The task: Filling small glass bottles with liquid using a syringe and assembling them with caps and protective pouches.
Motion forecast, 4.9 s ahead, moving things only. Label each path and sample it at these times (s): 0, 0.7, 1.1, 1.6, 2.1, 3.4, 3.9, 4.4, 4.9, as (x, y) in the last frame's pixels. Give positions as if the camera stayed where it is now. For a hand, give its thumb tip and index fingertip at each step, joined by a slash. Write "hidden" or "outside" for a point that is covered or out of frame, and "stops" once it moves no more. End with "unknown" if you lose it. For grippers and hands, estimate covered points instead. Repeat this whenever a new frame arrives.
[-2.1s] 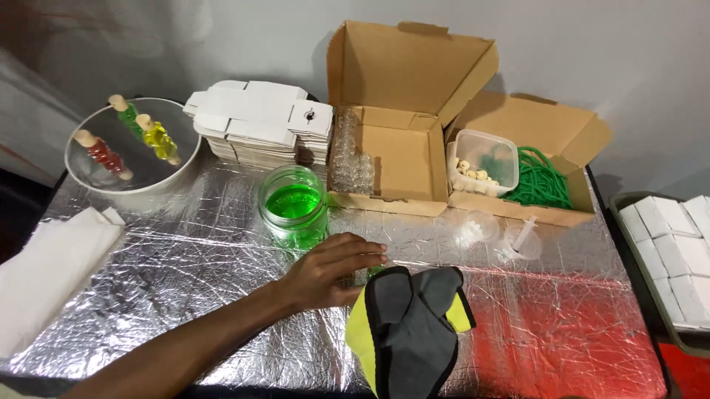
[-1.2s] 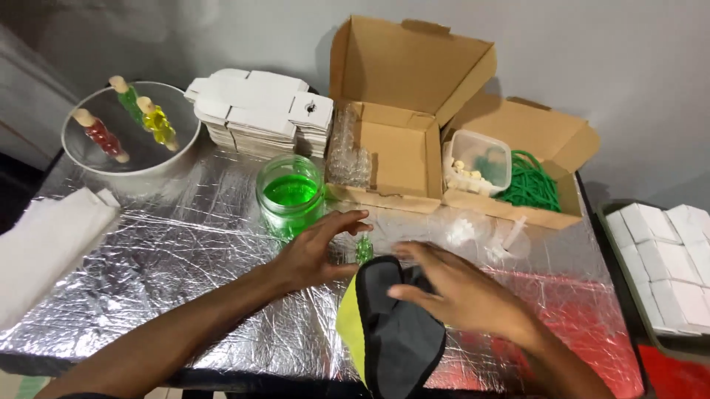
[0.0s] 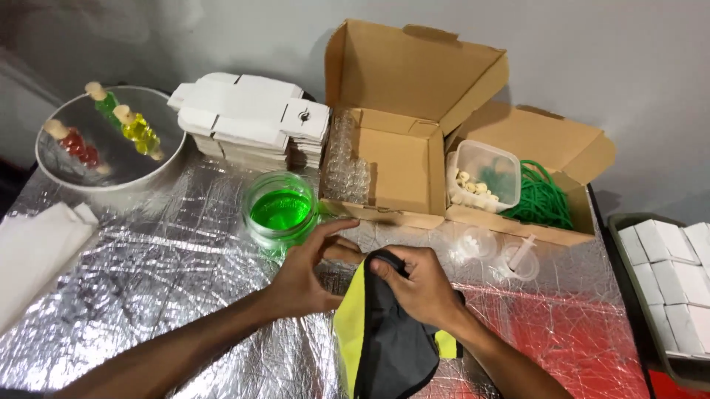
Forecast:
black and yellow cloth: (390, 332) (393, 343) (404, 330) (398, 338) (390, 343) (395, 337) (394, 340) (396, 345) (397, 351)
small glass bottle of green liquid: hidden hidden hidden (373, 322) (356, 314) hidden hidden (363, 301) (365, 300)
left hand: (365, 301)/(356, 222) (357, 320)/(377, 252) (372, 351)/(379, 257) (375, 349)/(382, 267) (360, 334)/(382, 284) (362, 302)/(379, 291) (366, 304)/(383, 298) (367, 308)/(369, 283) (369, 330)/(368, 253)
right hand: (367, 255)/(377, 282) (364, 297)/(376, 304) (379, 298)/(367, 297) (376, 298)/(385, 311) (375, 305)/(380, 308) (372, 307)/(385, 295) (372, 314)/(392, 298) (366, 320)/(392, 306) (367, 334)/(353, 289)

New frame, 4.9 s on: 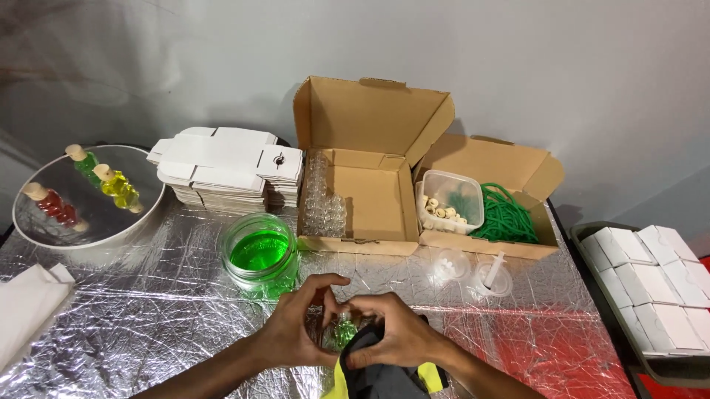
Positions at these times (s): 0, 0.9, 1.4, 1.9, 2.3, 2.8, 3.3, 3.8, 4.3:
black and yellow cloth: (379, 377) (364, 373) (363, 374) (363, 369) (359, 357) (364, 352) (373, 372) (379, 365) (379, 375)
left hand: (352, 360)/(344, 282) (333, 339)/(348, 269) (334, 347)/(351, 274) (346, 346)/(358, 286) (344, 355)/(356, 278) (349, 357)/(359, 275) (342, 355)/(348, 269) (350, 356)/(359, 309) (350, 361)/(360, 303)
right hand: (347, 361)/(333, 320) (340, 339)/(355, 310) (343, 339)/(341, 333) (342, 326)/(341, 321) (345, 322)/(363, 318) (342, 321)/(374, 320) (337, 357)/(344, 318) (349, 345)/(335, 327) (347, 358)/(330, 325)

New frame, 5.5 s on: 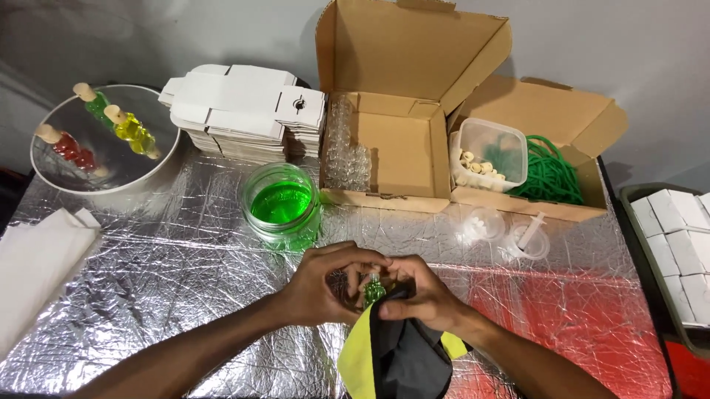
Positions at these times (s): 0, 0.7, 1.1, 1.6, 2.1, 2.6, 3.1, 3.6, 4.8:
small glass bottle of green liquid: (374, 290) (373, 294) (372, 301) (370, 291) (368, 281) (367, 270) (371, 283) (365, 284) (371, 280)
left hand: (374, 311)/(383, 261) (373, 312)/(389, 268) (367, 308)/(395, 281) (378, 324)/(395, 262) (372, 323)/(390, 263) (369, 291)/(371, 236) (366, 292)/(384, 250) (369, 288)/(379, 246) (373, 304)/(367, 232)
right hand: (377, 316)/(355, 290) (372, 319)/(382, 285) (369, 319)/(386, 297) (364, 291)/(356, 286) (377, 280)/(369, 295) (395, 280)/(385, 273) (386, 264)/(388, 261) (381, 268)/(379, 259) (372, 307)/(366, 284)

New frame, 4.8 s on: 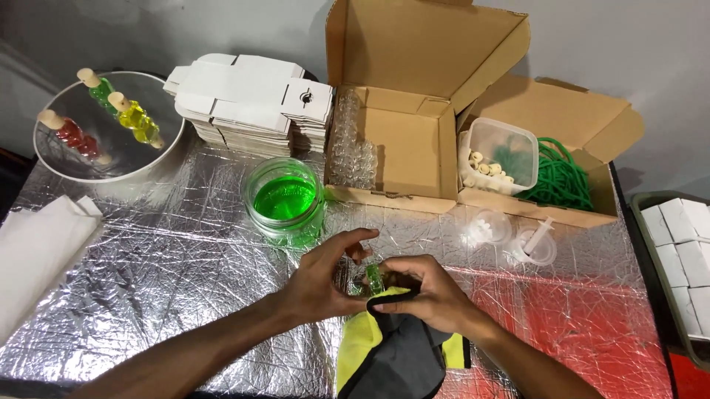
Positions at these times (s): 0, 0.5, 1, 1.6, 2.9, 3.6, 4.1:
black and yellow cloth: (395, 349) (396, 346) (395, 351) (395, 345) (396, 343) (399, 339) (407, 326)
left hand: (375, 303)/(372, 231) (374, 299)/(371, 232) (367, 294)/(373, 237) (368, 291)/(377, 250) (363, 295)/(383, 252) (380, 318)/(385, 232) (375, 306)/(380, 237)
right hand: (374, 307)/(369, 283) (370, 305)/(365, 284) (369, 299)/(365, 284) (374, 292)/(364, 274) (380, 291)/(379, 288) (393, 269)/(424, 295) (412, 258)/(436, 289)

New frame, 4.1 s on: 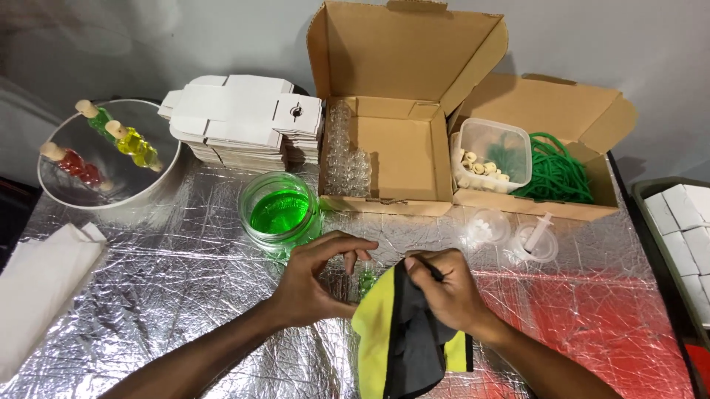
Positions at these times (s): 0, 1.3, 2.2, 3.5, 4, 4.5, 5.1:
black and yellow cloth: (406, 330) (399, 339) (394, 342) (396, 352) (403, 342) (403, 338) (400, 329)
small glass bottle of green liquid: (367, 279) (369, 278) hidden hidden hidden (363, 305) (364, 282)
left hand: (372, 312)/(372, 242) (366, 295)/(377, 253) (356, 297)/(382, 276) (355, 324)/(388, 291) (366, 324)/(381, 291) (376, 325)/(380, 276) (376, 302)/(376, 257)
right hand: (407, 261)/(433, 291) (388, 283)/(376, 272) (368, 292)/(376, 289) (372, 308)/(375, 304) (381, 304)/(376, 288) (383, 281)/(373, 286) (385, 269)/(378, 277)

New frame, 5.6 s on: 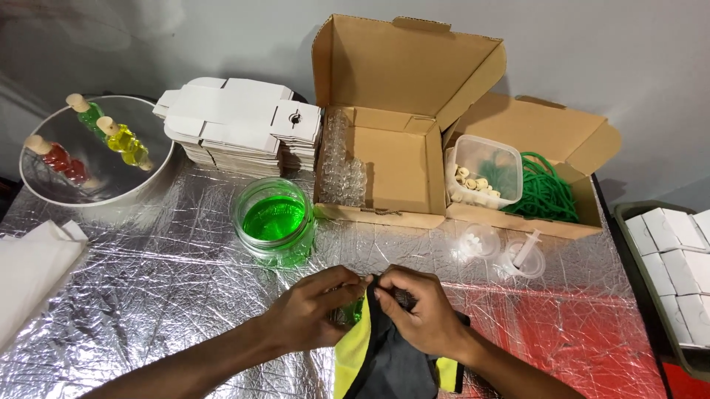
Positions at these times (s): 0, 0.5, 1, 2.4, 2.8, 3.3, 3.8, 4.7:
black and yellow cloth: (390, 349) (394, 350) (386, 354) (382, 362) (380, 355) stops
small glass bottle of green liquid: (354, 311) (355, 304) (352, 305) hidden hidden hidden (352, 309) (361, 299)
left hand: (369, 325)/(370, 289) (368, 327)/(372, 278) (361, 316)/(371, 284) (363, 302)/(373, 296) (365, 298)/(376, 297) (365, 299)/(376, 296) (357, 306)/(367, 290) (362, 312)/(366, 283)
right hand: (374, 293)/(381, 303) (381, 288)/(385, 294) (375, 293)/(374, 268) (355, 293)/(386, 314) (368, 300)/(391, 302) (379, 313)/(392, 307) (373, 299)/(372, 293) (351, 327)/(360, 299)

